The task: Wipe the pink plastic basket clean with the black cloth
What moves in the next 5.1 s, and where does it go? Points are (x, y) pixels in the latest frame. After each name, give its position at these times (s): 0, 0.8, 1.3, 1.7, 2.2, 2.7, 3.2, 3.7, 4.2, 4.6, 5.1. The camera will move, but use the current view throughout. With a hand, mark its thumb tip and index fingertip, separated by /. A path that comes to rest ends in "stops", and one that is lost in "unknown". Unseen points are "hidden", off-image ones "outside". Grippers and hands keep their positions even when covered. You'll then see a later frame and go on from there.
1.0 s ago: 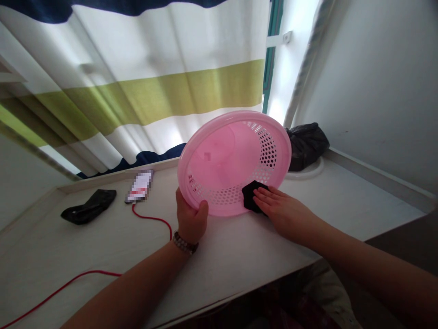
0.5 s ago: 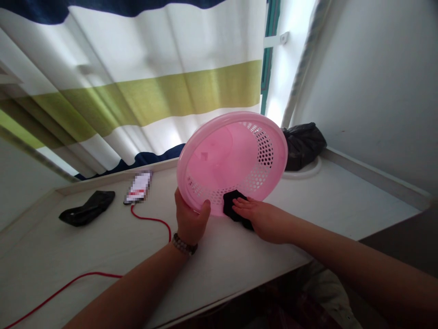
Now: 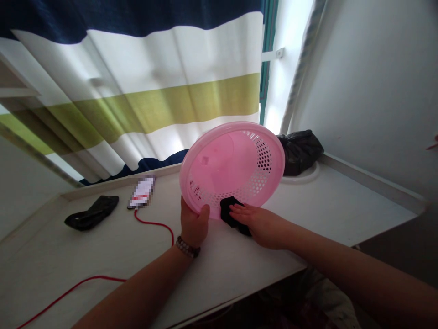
black cloth: (231, 213) (244, 205) (243, 204) (243, 205) (240, 207) (242, 208) (243, 217) stops
right hand: (253, 229)/(230, 214) (258, 222)/(242, 207) (258, 222)/(241, 207) (259, 222)/(242, 208) (258, 223)/(238, 209) (251, 228)/(237, 208) (210, 194)/(203, 185) (204, 191)/(202, 190) stops

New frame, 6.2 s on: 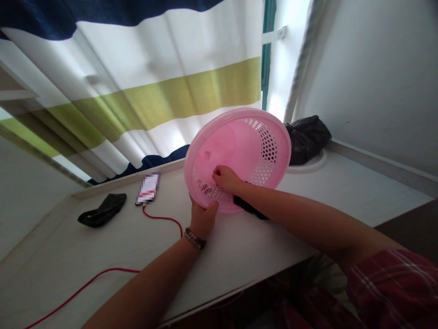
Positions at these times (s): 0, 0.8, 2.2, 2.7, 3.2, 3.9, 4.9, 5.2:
black cloth: (250, 207) (251, 199) (252, 206) (252, 206) (252, 206) (237, 211) (229, 209) (241, 210)
right hand: (215, 176)/(213, 177) (262, 216)/(249, 194) (250, 247)/(232, 228) (285, 257)/(284, 270) (267, 265)/(257, 272) (241, 214)/(226, 198) (244, 221)/(228, 206) (255, 223)/(239, 207)

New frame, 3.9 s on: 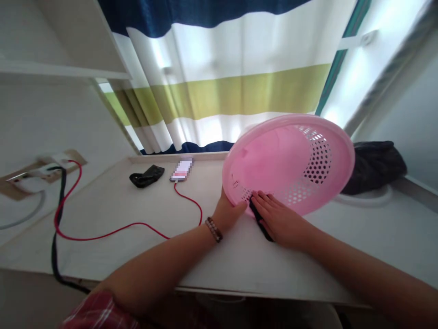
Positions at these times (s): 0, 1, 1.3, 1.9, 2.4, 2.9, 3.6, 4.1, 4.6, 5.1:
pink plastic basket: (287, 164) (276, 167) (275, 167) (275, 165) (272, 167) (273, 166) (277, 167) (285, 166) (283, 167) (279, 171)
black cloth: (259, 217) (252, 211) (264, 217) (249, 212) (275, 215) (267, 213) (274, 215) (268, 214) (261, 214) (279, 213)
left hand: (246, 202)/(234, 178) (242, 200)/(232, 181) (242, 199)/(234, 181) (240, 198)/(235, 185) (242, 197)/(234, 178) (248, 198)/(243, 183) (245, 197)/(240, 181) (252, 201)/(243, 183) (248, 201)/(245, 186) (243, 199)/(239, 182)
right hand: (264, 221)/(252, 200) (266, 229)/(252, 208) (277, 234)/(263, 213) (262, 227)/(249, 209) (288, 233)/(275, 213) (279, 231)/(266, 211) (288, 231)/(274, 212) (284, 230)/(266, 211) (280, 230)/(259, 211) (295, 228)/(277, 211)

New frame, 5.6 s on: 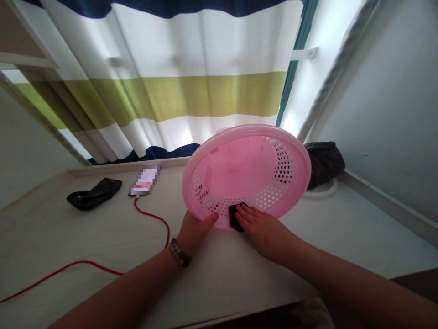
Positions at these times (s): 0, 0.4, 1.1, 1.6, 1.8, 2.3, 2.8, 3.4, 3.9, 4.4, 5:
pink plastic basket: (246, 177) (246, 171) (250, 170) (253, 170) (254, 170) (253, 172) (259, 180) (258, 180) (254, 181) (252, 181) (248, 180)
black cloth: (237, 217) (246, 218) (250, 218) (260, 221) (256, 223) (232, 224) (249, 224) (237, 222) (238, 225) (243, 225) (234, 224)
right hand: (249, 230)/(235, 215) (259, 232)/(245, 217) (257, 228)/(257, 219) (264, 232)/(257, 219) (266, 238)/(255, 221) (244, 240)/(233, 221) (260, 239)/(248, 222) (249, 239)/(237, 220) (245, 241)/(237, 220) (252, 243)/(243, 221) (245, 243)/(232, 223)

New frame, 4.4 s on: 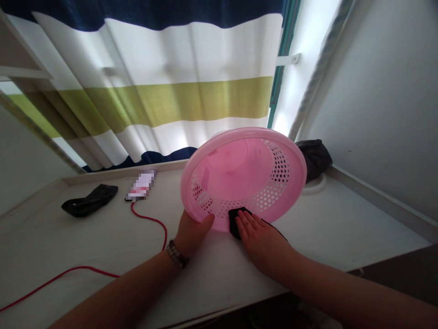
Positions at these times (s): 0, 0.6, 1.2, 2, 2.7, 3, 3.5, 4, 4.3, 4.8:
black cloth: (237, 222) (229, 222) (243, 220) (234, 220) (219, 220) (233, 223) (239, 221) (241, 218) stops
left hand: (214, 214)/(207, 194) (214, 210)/(207, 194) (210, 212)/(200, 191) stops
right hand: (247, 238)/(237, 219) (240, 239)/(227, 221) (253, 234)/(241, 218) (242, 237)/(232, 217) (230, 242)/(217, 216) (242, 245)/(232, 218) (246, 237)/(234, 218) (248, 233)/(239, 215) stops

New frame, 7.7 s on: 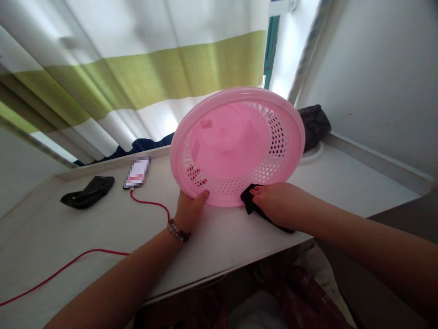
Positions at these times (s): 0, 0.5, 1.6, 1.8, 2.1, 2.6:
black cloth: (253, 202) (228, 207) (247, 199) (231, 201) (231, 205) (247, 203)
left hand: (209, 191)/(202, 173) (207, 190)/(201, 174) (207, 190)/(201, 176) (207, 189)/(200, 174) (206, 189)/(197, 173) (208, 191)/(194, 170)
right hand: (261, 205)/(257, 204) (236, 210)/(228, 207) (255, 208)/(249, 208) (241, 212)/(233, 204) (238, 214)/(229, 203) (243, 219)/(237, 198)

